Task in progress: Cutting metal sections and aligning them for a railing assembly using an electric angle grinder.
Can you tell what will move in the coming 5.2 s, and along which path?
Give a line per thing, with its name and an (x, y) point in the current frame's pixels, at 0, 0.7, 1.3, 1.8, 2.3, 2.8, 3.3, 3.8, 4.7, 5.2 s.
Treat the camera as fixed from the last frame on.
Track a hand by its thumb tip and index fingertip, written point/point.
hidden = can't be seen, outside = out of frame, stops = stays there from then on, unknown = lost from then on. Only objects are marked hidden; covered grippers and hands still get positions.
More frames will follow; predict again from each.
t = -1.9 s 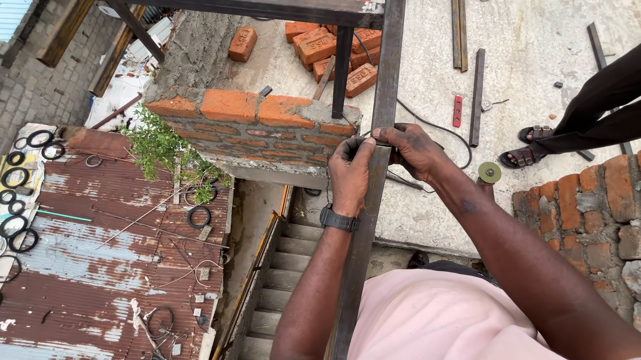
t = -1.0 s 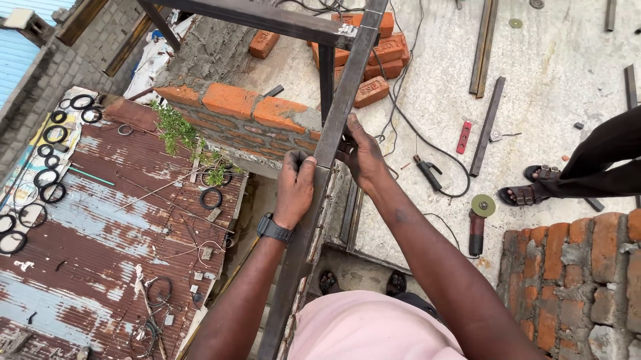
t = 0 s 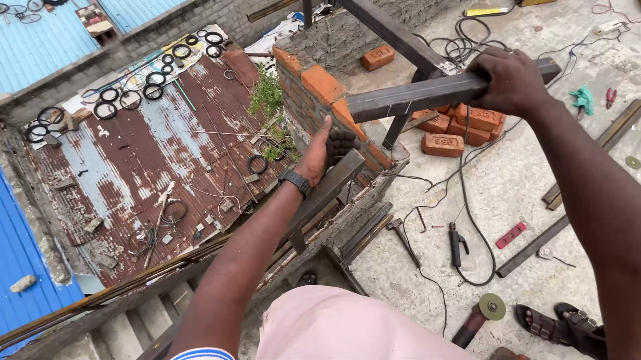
short grey square steel tube: (451, 90) (419, 116) (426, 103) (422, 103) (418, 102) (422, 92) (399, 92) (396, 96) (410, 96) (435, 126)
left hand: (327, 115)/(353, 136) (366, 146)/(364, 149) (356, 136)/(356, 139) (362, 135)/(364, 135) (360, 134)/(361, 134) (348, 133)/(350, 134) (323, 131)/(326, 136) (352, 158)/(333, 130) (365, 157)/(352, 143) (373, 153)/(358, 142)
right hand: (467, 102)/(473, 75) (451, 101)/(455, 84) (448, 82)/(454, 64) (450, 86)/(456, 66) (454, 80)/(452, 59) (446, 137)/(474, 110) outside outside unknown

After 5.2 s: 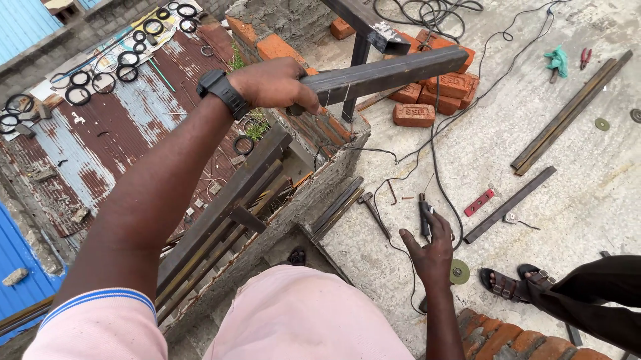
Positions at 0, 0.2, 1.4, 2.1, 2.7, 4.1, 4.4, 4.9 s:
short grey square steel tube: (381, 77) (392, 126) (418, 208) (369, 223) (365, 228) (361, 224) (362, 223) (365, 220)
red angle grinder with green disc: (451, 281) (451, 281) (451, 281) (451, 281) (451, 281) (451, 281) (477, 252) (500, 228)
small white chalk piece: hidden (463, 148) hidden hidden hidden (454, 180) stops
left hand: (318, 110)/(306, 101) (330, 131)/(319, 123) (391, 264)/(378, 239) (366, 261)/(358, 255) (367, 263)/(353, 253) (369, 264)/(351, 263) (374, 262)/(354, 261) (375, 256)/(357, 258)
right hand: (400, 236)/(426, 215) (408, 194)/(451, 152) (395, 228)/(399, 228) (472, 221)/(470, 212) (464, 198)/(464, 190) unknown

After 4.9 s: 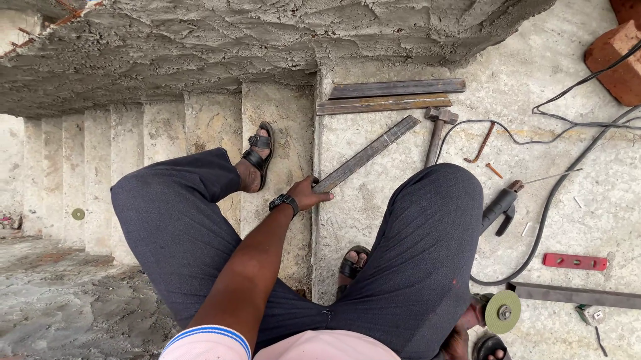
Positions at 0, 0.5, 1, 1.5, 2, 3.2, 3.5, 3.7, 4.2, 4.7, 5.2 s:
red angle grinder with green disc: (483, 314) (598, 185) (453, 135) (468, 139) (469, 140) (454, 155) (446, 167) (441, 174) (434, 179) stops
left hand: (332, 199)/(314, 180) (361, 178)/(348, 160) (453, 205)/(446, 191) (457, 216)/(448, 201) (456, 217)/(449, 205) (330, 185)/(328, 168) (331, 157)/(337, 137) (356, 161)/(362, 140) (354, 157)/(366, 148) stops
right hand: (445, 337)/(441, 328) (567, 208)/(599, 196) (442, 163)/(449, 158) (454, 162)/(455, 159) (455, 164)/(454, 161) (449, 177)/(459, 167) (446, 193)/(454, 185) (444, 199)/(452, 190) (435, 202)/(441, 195) (433, 199)/(437, 190) (432, 199)/(436, 189)

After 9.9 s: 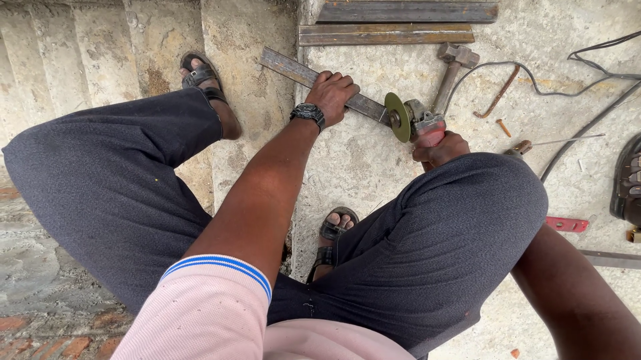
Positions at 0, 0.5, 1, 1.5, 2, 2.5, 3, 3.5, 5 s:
short grey square steel tube: (340, 93) (341, 94) (342, 96) (342, 97) (343, 97) (345, 95) (347, 102) (326, 115) (375, 119)
red angle grinder with green disc: (422, 127) (421, 127) (421, 127) (420, 126) (420, 127) (426, 133) (429, 156) (446, 151) (446, 157)
left hand: (341, 111)/(356, 93) (341, 111)/(357, 93) (341, 113)/(357, 93) (343, 113)/(357, 94) (338, 109)/(357, 94) (338, 107)/(358, 93) (337, 108)/(356, 97) (318, 126)/(315, 102) (349, 119)/(361, 111)
right hand: (416, 157)/(422, 152) (417, 156)/(421, 151) (416, 156)/(423, 152) (416, 156)/(424, 151) (418, 156)/(423, 154) (425, 159)/(431, 156) (431, 164)/(440, 160) (413, 174)/(423, 169) (427, 184)/(443, 176)

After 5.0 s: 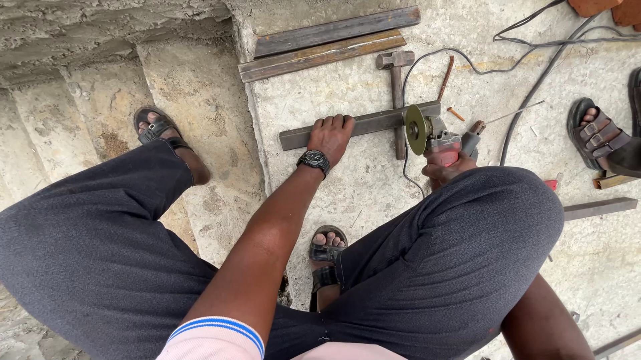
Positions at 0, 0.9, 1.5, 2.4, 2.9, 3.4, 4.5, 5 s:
short grey square steel tube: (361, 125) (362, 124) (362, 124) (362, 135) (352, 123) stops
red angle grinder with green disc: (437, 142) (436, 141) (436, 138) (459, 134) (450, 143) (440, 144) (438, 150) (437, 148)
left hand: (337, 131)/(346, 121) (340, 130)/(349, 122) (341, 130)/(349, 123) (335, 141)/(341, 133) (324, 128)/(339, 116) stops
right hand: (428, 171)/(438, 159) (424, 166)/(434, 153) (424, 164)/(432, 157) (438, 163)/(451, 159) (433, 175)/(442, 161) (431, 167)/(437, 159) (429, 175)/(433, 166) (427, 172)/(433, 165)

